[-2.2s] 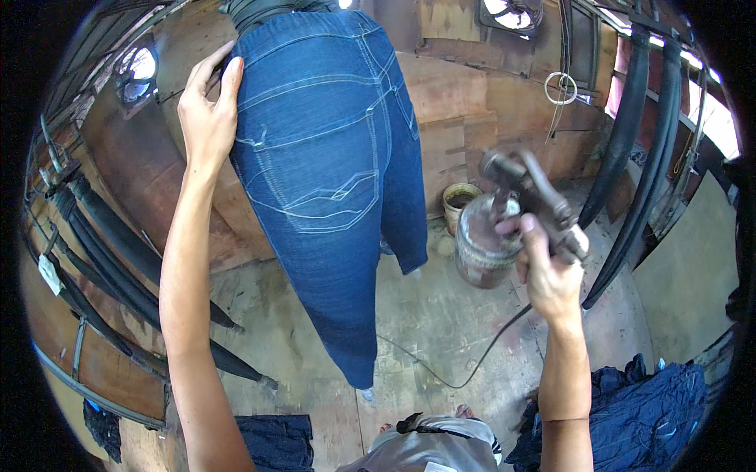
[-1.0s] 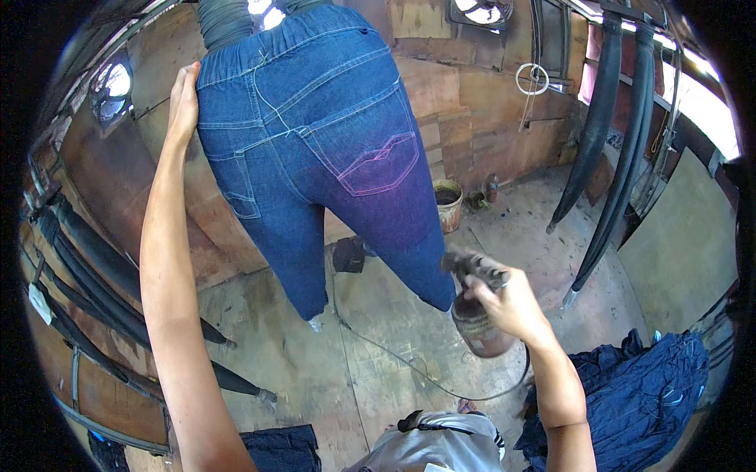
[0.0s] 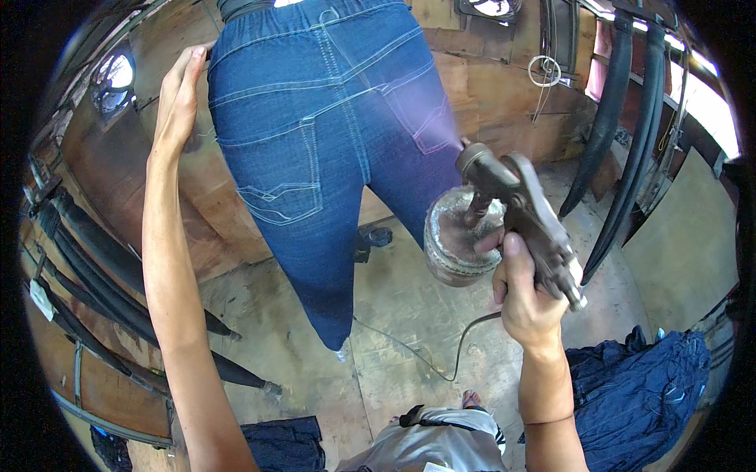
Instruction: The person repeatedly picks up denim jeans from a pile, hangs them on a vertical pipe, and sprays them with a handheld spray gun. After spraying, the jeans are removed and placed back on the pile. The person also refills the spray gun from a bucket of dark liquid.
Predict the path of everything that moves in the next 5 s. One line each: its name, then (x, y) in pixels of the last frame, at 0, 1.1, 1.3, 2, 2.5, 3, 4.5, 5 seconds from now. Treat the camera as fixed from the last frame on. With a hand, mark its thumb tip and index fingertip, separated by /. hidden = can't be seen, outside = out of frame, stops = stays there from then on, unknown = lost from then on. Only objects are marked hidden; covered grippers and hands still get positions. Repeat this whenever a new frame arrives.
blue denim jeans: (331, 147) (320, 167) (325, 164) (324, 175) (314, 158) (329, 142) (328, 132) (328, 132)
metal spray gun with canister: (496, 215) (434, 283) (442, 251) (398, 290) (427, 233) (419, 338) (554, 149) (533, 160)
black inflatable leg form: (242, 6) hidden hidden hidden hidden (259, 4) outside outside
left hand: (200, 49)/(217, 44) (269, 47)/(239, 26) (281, 41)/(248, 26) outside/(262, 23) (235, 16)/(229, 30) (213, 22)/(220, 36) (531, 100)/(530, 123) (479, 250)/(479, 248)
right hand: (492, 244)/(498, 201) (448, 288)/(447, 259) (494, 276)/(481, 274) (424, 324)/(432, 268) (466, 239)/(460, 198) (413, 323)/(408, 309) (542, 149)/(533, 149) (545, 169)/(543, 168)

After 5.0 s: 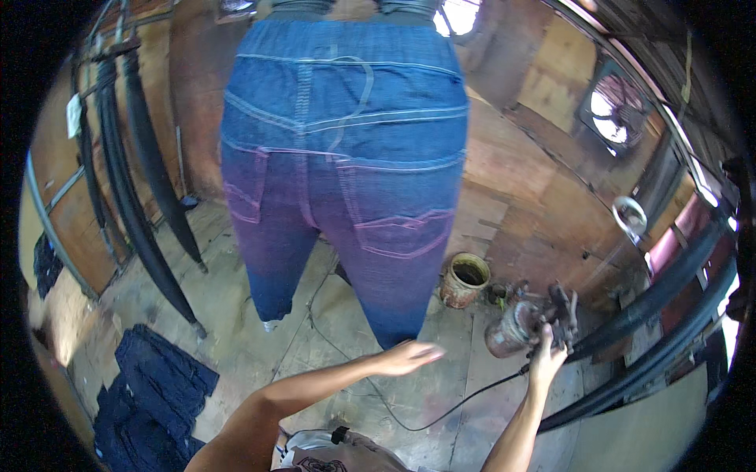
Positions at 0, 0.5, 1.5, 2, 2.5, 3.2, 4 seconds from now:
blue denim jeans: (337, 171) (337, 171) (436, 197) (448, 197) (452, 203) (460, 210) (448, 217)
left hand: (431, 358)/(435, 355) (232, 298)/(240, 302) (309, 302)/(322, 307) (300, 310)/(310, 311) (301, 339)/(301, 341) (267, 324)/(262, 332) (277, 368)/(274, 380)
right hand: (545, 328)/(546, 325) (480, 330)/(479, 321) (429, 286)/(432, 290) (429, 272)/(433, 277) (431, 272)/(434, 277) (409, 404)/(408, 407) (394, 423)/(405, 423)

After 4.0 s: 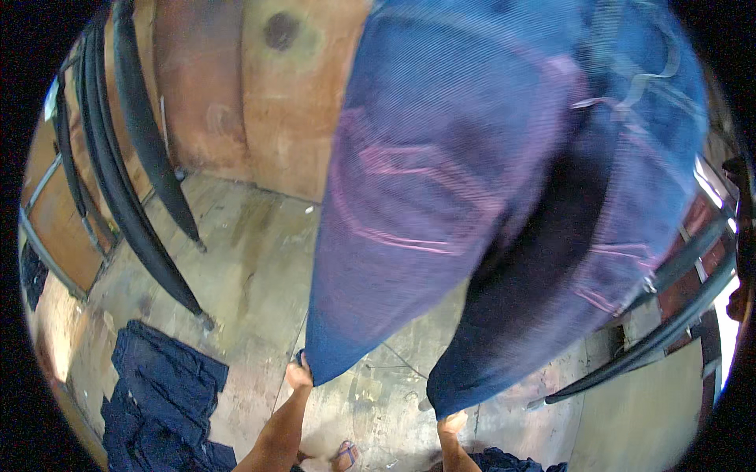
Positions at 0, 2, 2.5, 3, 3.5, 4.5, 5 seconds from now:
blue denim jeans: (496, 177) (267, 397) (90, 414) hidden (189, 361) stops
left hand: (304, 352)/(301, 365) (252, 470)/(252, 471) (166, 421)/(177, 425) unknown
right hand: (442, 397)/(451, 395) outside (267, 376)/(279, 380) (125, 339)/(135, 355) (382, 468)/(381, 471) outside outside

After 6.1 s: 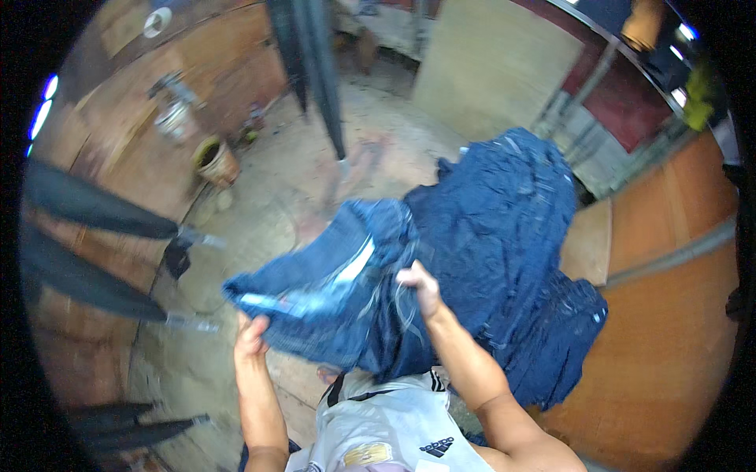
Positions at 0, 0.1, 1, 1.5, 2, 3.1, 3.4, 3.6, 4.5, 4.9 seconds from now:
blue denim jeans: (343, 289) (326, 292) (273, 358) (289, 325) (275, 331) (227, 350) (209, 335) (214, 316) (61, 226) (46, 227)
left hand: (269, 312)/(266, 277) (270, 314)/(256, 284) (254, 378)/(259, 380) (280, 365)/(277, 366) (271, 363)/(274, 364) (208, 380)/(213, 384) (188, 358)/(195, 364) (180, 334)/(187, 337) unknown
right hand: (402, 280)/(381, 252) (387, 250)/(373, 235) (319, 333)/(311, 328) (294, 288)/(295, 283) (265, 320)/(268, 318) (216, 313)/(216, 314) (209, 278)/(210, 279) (208, 254)/(213, 257) unknown

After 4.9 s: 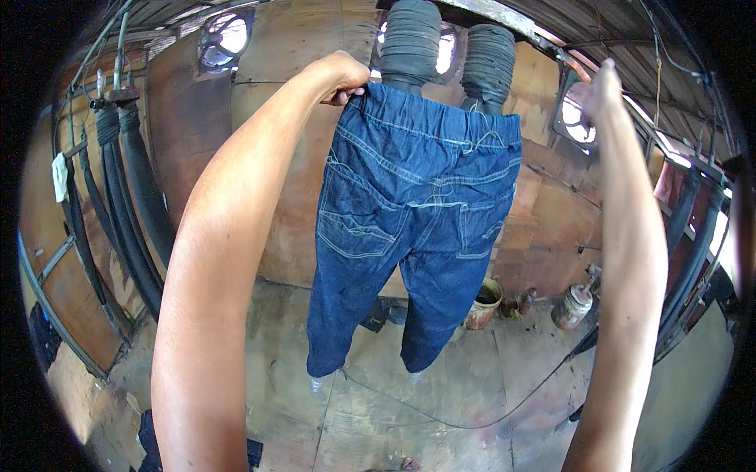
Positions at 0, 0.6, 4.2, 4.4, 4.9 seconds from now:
blue denim jeans: (411, 212) (408, 208) (409, 208) (408, 216) (413, 239)
left hand: (370, 80)/(361, 86) (346, 45)/(341, 60) (420, 6)/outside (430, 10)/outside unknown
right hand: (595, 54)/(572, 62) (391, 98)/(419, 89) (442, 70)/(449, 88) (469, 72)/(464, 83) (598, 249)/(616, 238)

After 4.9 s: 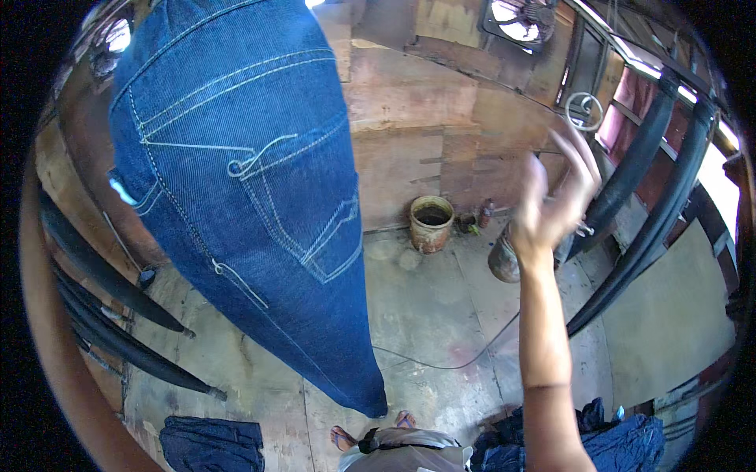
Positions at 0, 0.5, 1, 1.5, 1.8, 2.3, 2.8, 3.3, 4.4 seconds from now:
metal spray gun with canister: (506, 257) (537, 234) (531, 244) (520, 342) (399, 425) (359, 399) (390, 388) (415, 396) (409, 356)
blue denim jeans: (252, 193) (260, 223) (257, 223) (244, 223) (244, 223) (244, 223) (244, 223) (276, 199) (253, 211)
black inflatable leg form: hidden hidden hidden hidden hidden hidden hidden (147, 53) (127, 50)
right hand: (528, 157)/(558, 140) (550, 227)/(556, 222) (565, 202)/(547, 220) (546, 325)/(531, 329) (397, 402)/(396, 396) (330, 407)/(347, 383) (376, 393)/(390, 370) (404, 387)/(418, 365) (403, 380)/(418, 343)

